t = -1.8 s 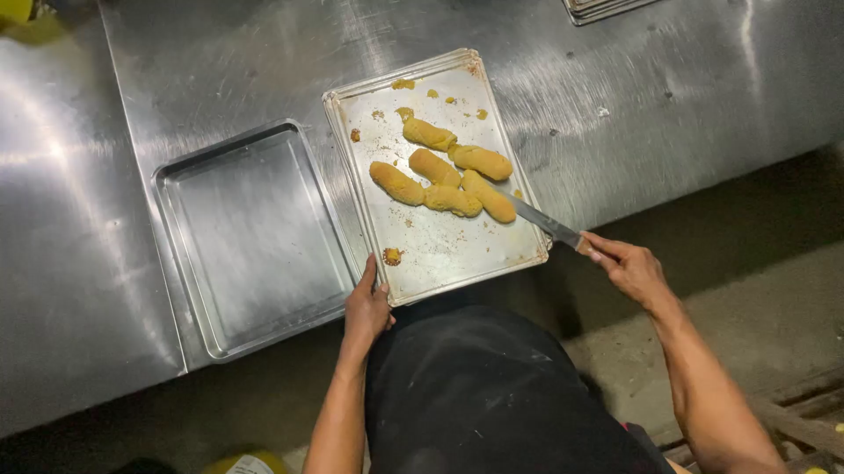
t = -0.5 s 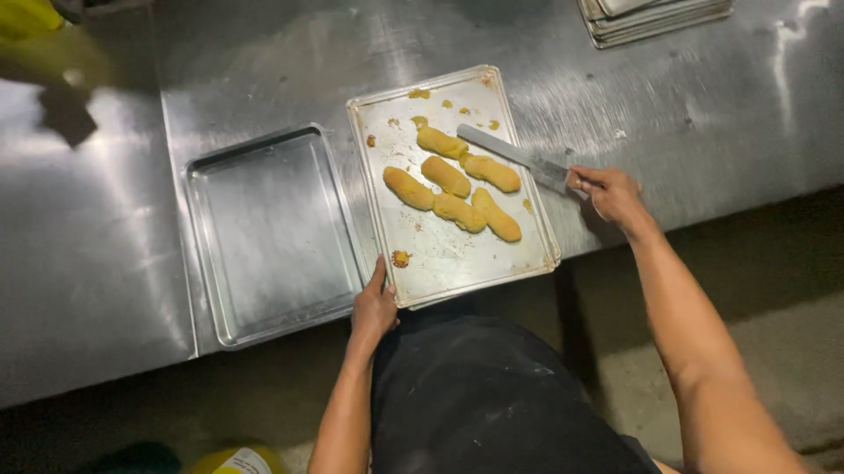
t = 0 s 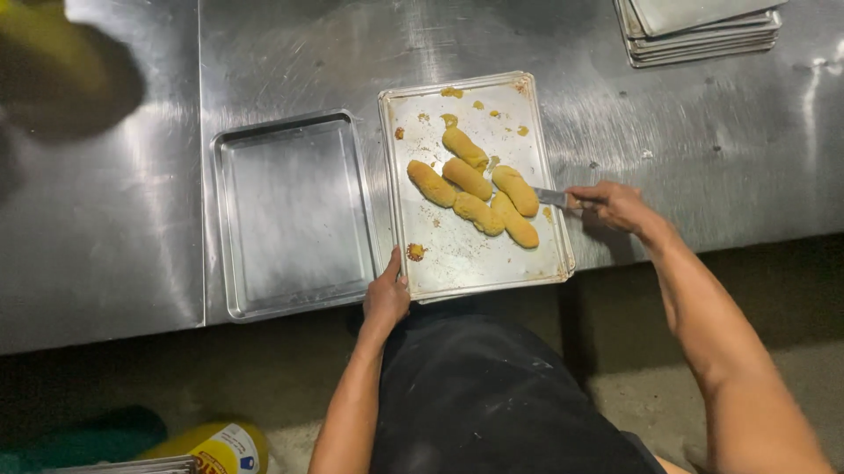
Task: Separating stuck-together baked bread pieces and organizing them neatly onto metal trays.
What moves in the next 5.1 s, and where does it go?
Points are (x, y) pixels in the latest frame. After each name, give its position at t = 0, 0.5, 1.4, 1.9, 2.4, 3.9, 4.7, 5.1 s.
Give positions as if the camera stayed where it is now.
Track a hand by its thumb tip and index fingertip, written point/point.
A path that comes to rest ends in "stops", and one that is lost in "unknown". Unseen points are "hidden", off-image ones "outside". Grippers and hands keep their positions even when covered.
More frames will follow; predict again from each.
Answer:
long knife with wooden handle: (559, 199) (591, 159) (544, 169) (559, 175) hidden (533, 191) stops
browned oblong bread roll: (430, 183) (430, 183) (430, 183) (430, 183) (430, 183) (263, 163) (216, 157) (217, 157)
slender yellow bread roll: (514, 221) (514, 221) (514, 221) (514, 221) (514, 221) (491, 202) (317, 156) (256, 159)
yellow oblong bread roll: (464, 147) (464, 147) (446, 175) (438, 160) stops
browned plump bread roll: (467, 179) (467, 179) (465, 200) (459, 190) stops
golden oblong bread roll: (516, 190) (546, 157) (497, 201) stops
left hand: (406, 279)/(397, 247) (406, 278)/(397, 248) (407, 282)/(398, 249) (403, 281)/(395, 249) (400, 284)/(392, 250) (312, 188)/(298, 167) (266, 178)/(244, 167) (258, 179)/(240, 170)
right hand: (596, 208)/(568, 191) (638, 172)/(616, 153) (574, 170)/(553, 163) (603, 205)/(597, 185) (597, 259)/(596, 243) (497, 221)/(514, 205) (329, 185)/(338, 181) (266, 182)/(285, 169)

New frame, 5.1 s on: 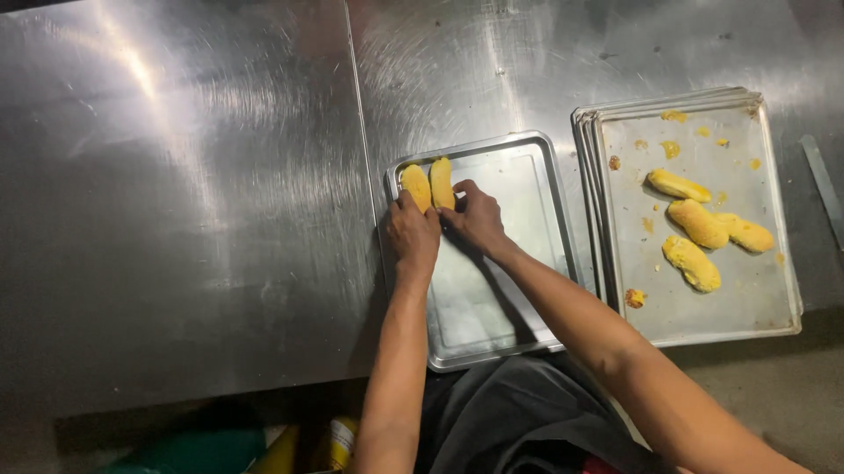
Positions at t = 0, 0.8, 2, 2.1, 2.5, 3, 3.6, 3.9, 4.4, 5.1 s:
browned oblong bread roll: (415, 187) (401, 222) stops
slender yellow bread roll: (442, 184) (423, 213) stops
yellow oblong bread roll: (679, 186) (679, 186) (443, 198) (442, 203) (444, 210) (429, 206) stops
browned plump bread roll: (698, 222) (677, 234) (484, 196) (482, 200) (460, 198) (446, 193) stops
wrinkled yellow bread roll: (691, 263) (691, 263) (691, 263) (691, 263) (691, 263) (654, 252) (620, 242) (454, 178) (453, 179) (518, 169)
golden oblong bread roll: (745, 233) (745, 233) (745, 233) (745, 233) (745, 233) (745, 233) (702, 208) (608, 189) (473, 168) (540, 167)
left hand: (430, 206)/(409, 196) (591, 233)/(601, 203) (456, 228)/(447, 207) (456, 230)/(438, 216) (455, 237)/(442, 224) (520, 259)/(508, 236) (650, 254)/(662, 237) (504, 200)/(479, 181) (479, 195)/(471, 173) (429, 275)/(411, 273)
right hand: (440, 209)/(458, 192) (698, 254)/(710, 241) (483, 200)/(499, 180) (481, 202)/(498, 182) (459, 202)/(469, 185) (639, 206)/(648, 189) (742, 226)/(763, 219) (631, 212)/(648, 196) (486, 183)/(496, 157) (613, 287)/(618, 272)

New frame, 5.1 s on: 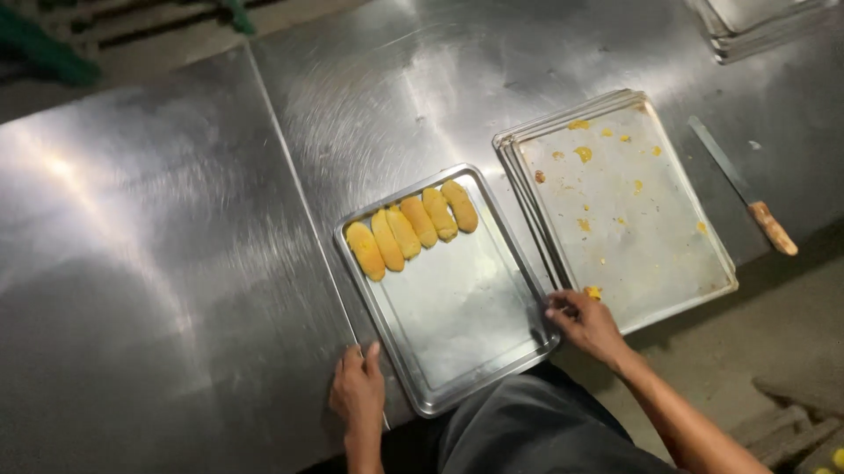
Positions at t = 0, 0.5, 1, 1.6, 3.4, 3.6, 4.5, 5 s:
left hand: (376, 346)/(359, 348) (507, 332)/(488, 312) (747, 447)/(750, 417) outside outside outside outside outside
right hand: (550, 313)/(551, 298) (655, 364)/(650, 342) outside outside outside outside unknown

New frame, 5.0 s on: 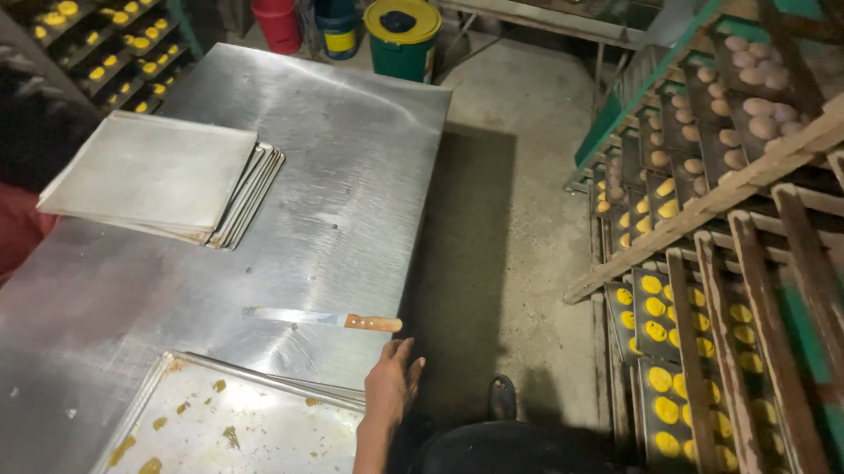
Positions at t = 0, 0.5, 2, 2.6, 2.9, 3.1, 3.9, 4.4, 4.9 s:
left hand: (420, 359)/(410, 339) (411, 367)/(403, 344) outside outside outside outside outside outside outside

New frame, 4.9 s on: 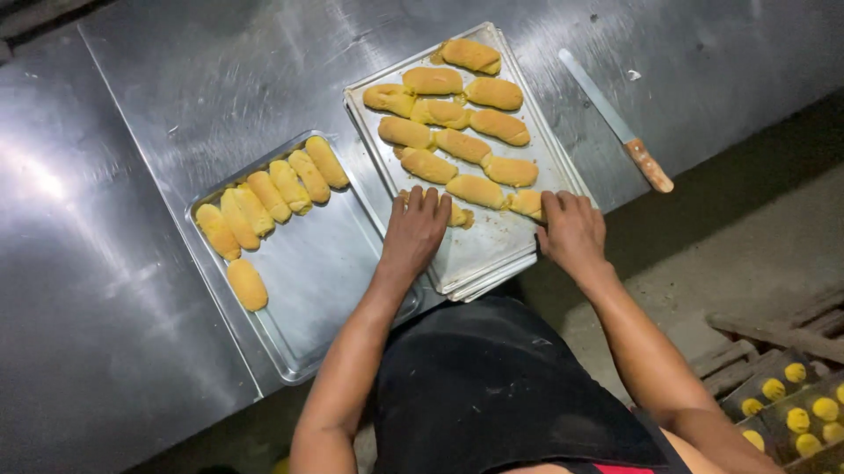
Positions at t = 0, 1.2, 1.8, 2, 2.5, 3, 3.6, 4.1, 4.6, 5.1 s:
long knife with wooden handle: (616, 121) (593, 107) (623, 131) (569, 261) (484, 305) (481, 290) (557, 305) (535, 336) (477, 269) (481, 275)
aluminium baking sheet of rolls: (458, 155) (458, 155) (458, 180) (460, 175) (457, 170) (463, 177) (465, 184) (473, 178) (485, 185) (487, 187)
creased golden bread roll: (529, 203) (530, 219) (530, 219) (530, 219) (530, 219) (530, 219) (516, 244) (507, 274) stops
long browned bread roll: (448, 213) (430, 229) (430, 229) (430, 229) (430, 229) (428, 218) (437, 222) (437, 222) (443, 225) (442, 230)
left hand: (435, 220)/(439, 197) (428, 256)/(420, 226) (436, 299)/(418, 277) (434, 289)/(410, 260) (423, 276)/(401, 240) (421, 277)/(403, 238) (420, 282)/(401, 243) (424, 280)/(406, 242) (434, 284)/(415, 246) (431, 285)/(415, 247)
right hand: (539, 228)/(543, 198) (618, 149)/(630, 129) (650, 171)/(657, 150) (610, 307)/(603, 284) (510, 350)/(503, 325) (501, 333)/(498, 308) (580, 359)/(582, 330) (563, 381)/(567, 354) (493, 303)/(495, 278) (492, 306)/(494, 280)

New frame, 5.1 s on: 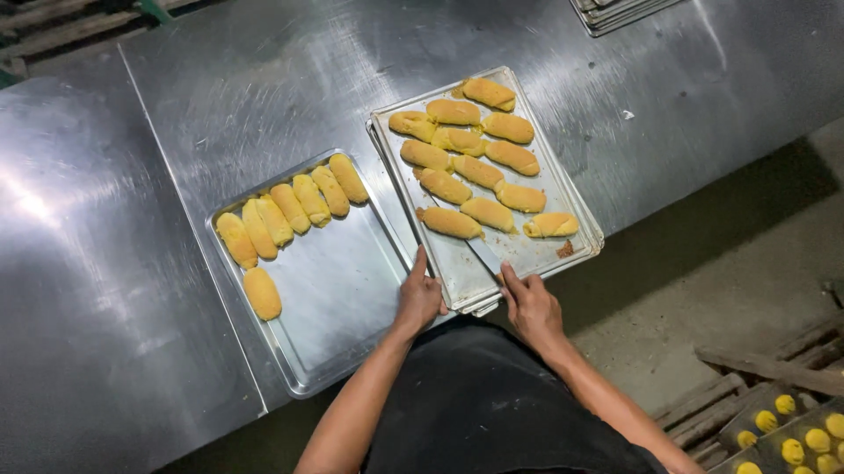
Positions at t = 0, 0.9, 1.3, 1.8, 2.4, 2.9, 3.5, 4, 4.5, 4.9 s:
long knife with wooden handle: (491, 262) (494, 249) (498, 261) (513, 255) (522, 264) (526, 285) (598, 204) (564, 126) (551, 149) (563, 180)
aluminium baking sheet of rolls: (484, 184) (474, 182) (472, 181) (462, 176) (459, 171) (463, 179) (472, 186) (473, 183) (474, 176) (478, 173)
long browned bread roll: (450, 222) (428, 237) stops
light yellow bread roll: (488, 213) (480, 211) (480, 211) (472, 203) (469, 200) (478, 216) stops
golden brown bread roll: (508, 128) (508, 128) (508, 128) (508, 128) (508, 128) (508, 128) (508, 128) (508, 128) (513, 126) (533, 133)
left hand: (440, 281)/(419, 247) (434, 281)/(412, 248) (431, 277)/(411, 243) (428, 278)/(405, 245) (423, 278)/(402, 245) (425, 279)/(404, 244) (425, 279)/(406, 244) (428, 280)/(410, 246) (431, 275)/(413, 239) (427, 273)/(413, 236)
right hand: (503, 292)/(503, 266) (507, 278)/(508, 253) (522, 298)/(521, 275) (537, 292)/(534, 266) (544, 304)/(539, 277) (550, 321)/(542, 295) (622, 258)/(615, 240) (585, 141)/(582, 126) (581, 159)/(569, 143) (597, 189)/(585, 171)

